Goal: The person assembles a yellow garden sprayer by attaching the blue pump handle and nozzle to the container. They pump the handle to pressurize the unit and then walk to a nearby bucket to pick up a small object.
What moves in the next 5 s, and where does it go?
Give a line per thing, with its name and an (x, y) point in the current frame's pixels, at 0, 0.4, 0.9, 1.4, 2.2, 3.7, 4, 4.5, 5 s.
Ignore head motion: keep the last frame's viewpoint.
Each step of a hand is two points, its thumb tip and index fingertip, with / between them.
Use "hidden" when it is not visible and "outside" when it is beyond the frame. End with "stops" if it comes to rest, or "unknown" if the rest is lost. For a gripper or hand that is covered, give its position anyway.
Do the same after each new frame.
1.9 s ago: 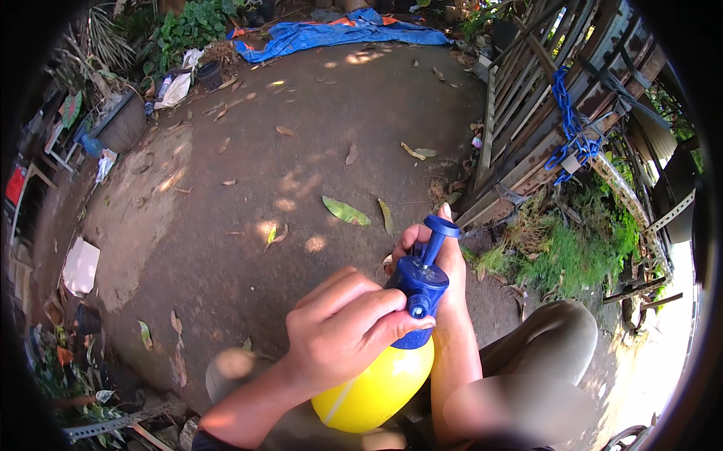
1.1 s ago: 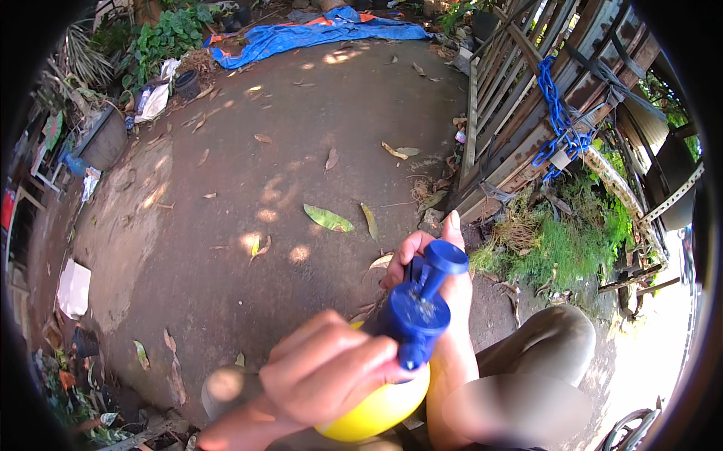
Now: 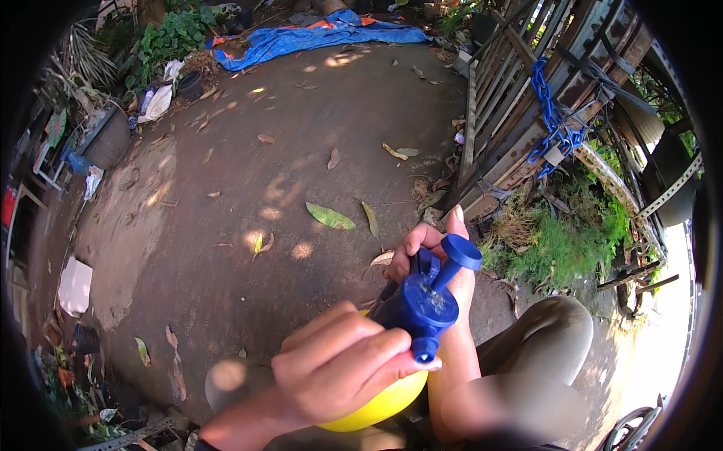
yellow garden sprayer with blue pump head: (395, 350) (408, 355) (391, 336) (383, 339) (361, 281) (337, 279) (340, 287) (340, 277) (334, 273)
left hand: (425, 361)/(407, 344) (440, 417)/(420, 414) (416, 321)/(401, 305) (411, 313)/(395, 297) (346, 257)/(345, 252) (328, 243)/(337, 252) (330, 245)/(334, 250) (328, 247)/(332, 253) (343, 299)/(339, 303)
right hand: (465, 210)/(416, 253) (505, 216)/(434, 267) (447, 209)/(405, 241) (436, 210)/(400, 242) (390, 230)/(386, 251) (319, 219)/(340, 235) (308, 237)/(332, 250) (299, 220)/(335, 239) (302, 191)/(330, 233)

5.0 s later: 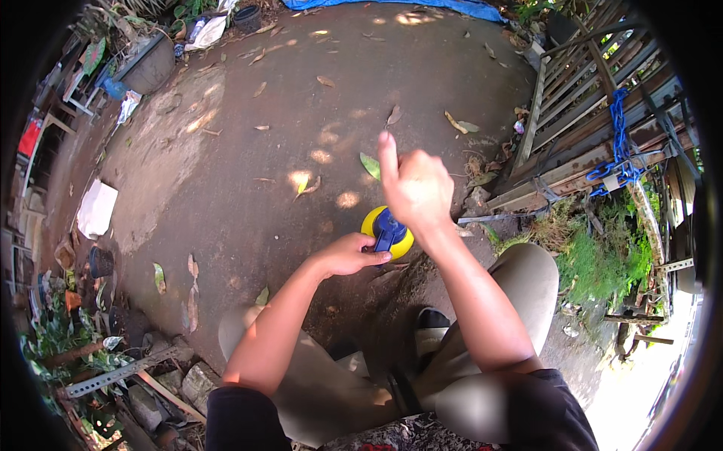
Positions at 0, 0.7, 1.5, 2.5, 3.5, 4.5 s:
yellow garden sprayer with blue pump head: (387, 232) (385, 244) (398, 241) (402, 243) (398, 242) (406, 241)
left hand: (388, 259)/(380, 261) (336, 261)/(345, 252) (340, 256)/(344, 253) (350, 253)/(354, 243) (338, 258)/(340, 252) (355, 245)/(358, 242)
right hand: (380, 145)/(395, 192) (347, 231)/(351, 232) (332, 164)/(344, 204) (357, 191)/(363, 216) (339, 162)/(348, 197) (356, 197)/(368, 213)

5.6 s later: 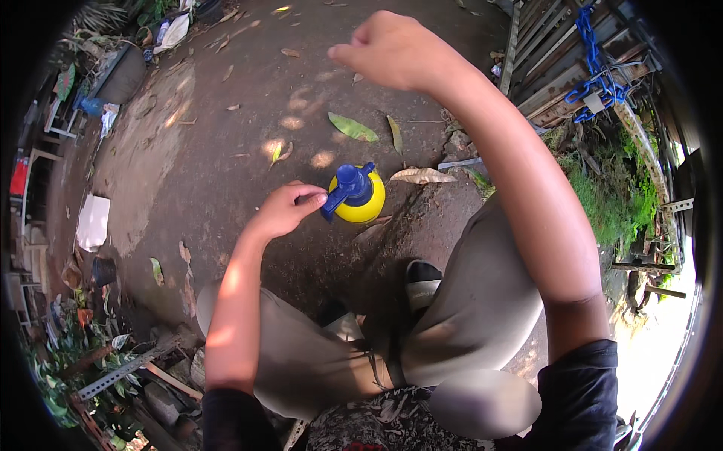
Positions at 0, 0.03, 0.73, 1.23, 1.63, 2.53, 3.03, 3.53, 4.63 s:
left hand: (326, 202)/(325, 197) (329, 204)/(329, 199) (325, 204)/(325, 201) (325, 202)/(325, 198) (322, 200)/(323, 192) (330, 200)/(332, 196) (338, 192)/(339, 193) (336, 191)/(339, 202) (330, 189)/(337, 200)
right hand: (335, 64)/(352, 64) (355, 65)/(373, 67) (355, 119)/(370, 115) (322, 175)/(335, 173) (317, 173)/(345, 173) (323, 177)/(343, 175) (332, 175)/(339, 170) (333, 167)/(337, 168) (329, 165)/(337, 172)

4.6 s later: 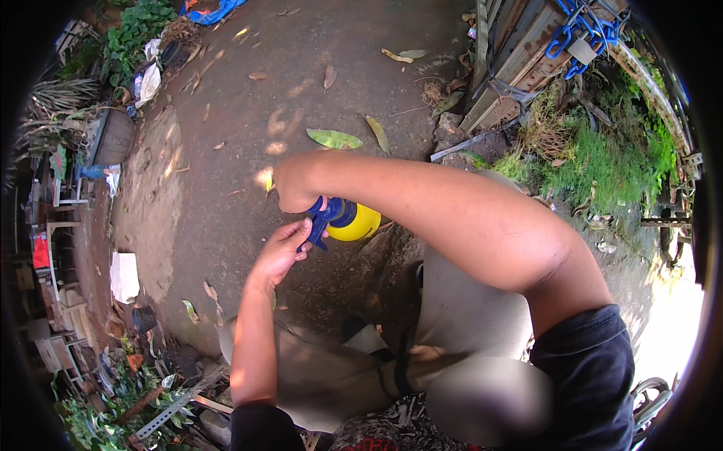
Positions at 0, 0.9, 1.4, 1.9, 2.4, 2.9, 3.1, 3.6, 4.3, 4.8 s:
yellow garden sprayer with blue pump head: (347, 218) (347, 222) (348, 221) (347, 219) (348, 224) (346, 223) (345, 232) (337, 228) (337, 229) (338, 219)
left hand: (311, 221)/(323, 227) (317, 224)/(324, 225) (320, 217)/(328, 228) (318, 230)/(325, 223) (323, 216)/(331, 228) (328, 230)/(331, 232) (332, 231)/(332, 230) (339, 229)/(333, 231) (329, 239)/(339, 237) (327, 230)/(333, 221)
right hand: (299, 201)/(311, 204) (304, 202)/(302, 199) (298, 197)/(295, 192) (292, 188)/(288, 181) (295, 195)/(291, 187) (267, 188)/(289, 186) (269, 191)/(299, 195) (213, 178)/(270, 189) (245, 188)/(301, 195) (239, 159)/(285, 167)

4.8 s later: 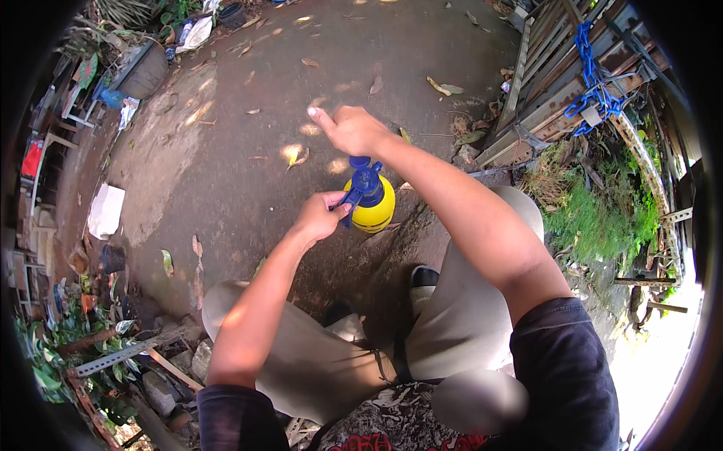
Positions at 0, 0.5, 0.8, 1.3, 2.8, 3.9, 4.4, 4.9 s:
yellow garden sprayer with blue pump head: (368, 197) (366, 208) (366, 201) (362, 194) (344, 204) (360, 196) (362, 197) (367, 202)
small blue nozzle cap: hidden hidden hidden hidden hidden (304, 195) (296, 194) (300, 173)
left hand: (351, 207)/(356, 202) (353, 218)/(360, 213) (362, 220)/(366, 213) (352, 212)/(351, 203) (337, 204)/(337, 191) (323, 204)/(330, 196) (318, 203)/(325, 193) (312, 185)/(320, 154)
right hand: (311, 112)/(337, 138) (307, 148)/(338, 168) (309, 137)/(347, 161) (301, 121)/(338, 145) (274, 151)/(319, 170) (363, 104)/(378, 108) (363, 171)/(363, 176) (370, 145)/(362, 141)

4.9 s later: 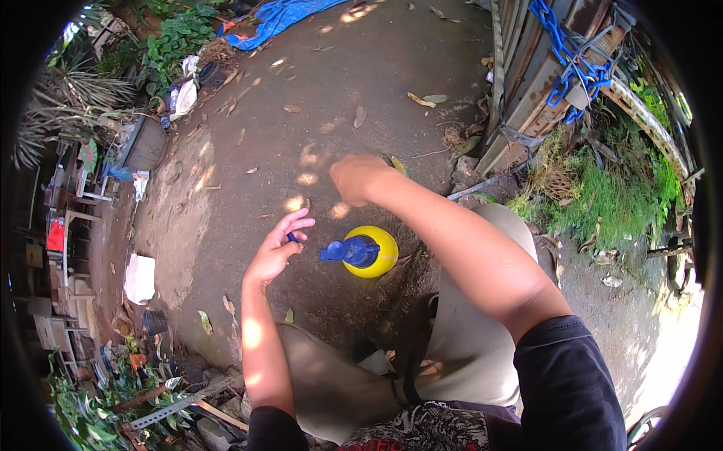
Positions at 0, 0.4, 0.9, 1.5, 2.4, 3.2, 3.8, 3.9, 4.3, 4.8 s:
small blue nozzle cap: (294, 238) (296, 229) (387, 225) (386, 241) (387, 244) (392, 243) (391, 235) stops
left hand: (307, 247)/(309, 214) (305, 242)/(283, 188) (341, 266)/(343, 220) (355, 256)/(359, 231) (351, 257)/(355, 233) (349, 259)/(353, 241) (350, 259)/(354, 239) (350, 259)/(354, 238) (351, 257)/(354, 241) (353, 255)/(350, 251)
right hand: (352, 197)/(345, 192) (311, 240)/(287, 226) (393, 231)/(393, 216) (393, 249)/(396, 240) (385, 253)/(387, 237) (385, 242)/(391, 226) (388, 243)/(390, 221) (389, 240)/(390, 218) (397, 247)/(394, 224) (400, 249)/(387, 225)

